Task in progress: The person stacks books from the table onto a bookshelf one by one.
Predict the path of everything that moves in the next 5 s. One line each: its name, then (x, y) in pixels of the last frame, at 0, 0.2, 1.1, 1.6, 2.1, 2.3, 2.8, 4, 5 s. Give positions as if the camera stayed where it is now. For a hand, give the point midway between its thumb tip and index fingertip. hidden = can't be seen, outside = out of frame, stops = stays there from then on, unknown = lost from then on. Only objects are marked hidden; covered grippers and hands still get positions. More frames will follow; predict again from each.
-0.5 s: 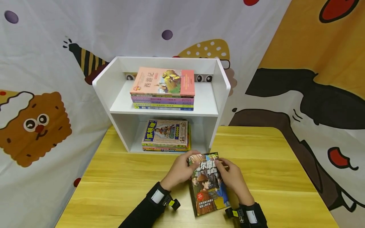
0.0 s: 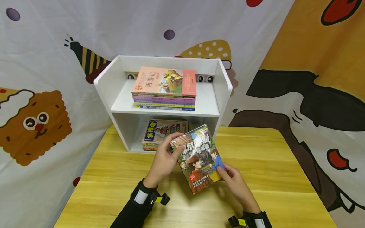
illustrated detective book: (198, 158) (198, 158) (194, 145) (184, 130) (184, 130) (184, 131) (178, 120) (164, 90) (165, 80)
left hand: (185, 142) (184, 142) (172, 134) (157, 127) (158, 127) (157, 127) (148, 119) (137, 97) (141, 88)
right hand: (220, 168) (220, 165) (227, 143) (220, 142) (211, 141) (212, 142) (209, 133) (193, 99) (192, 89)

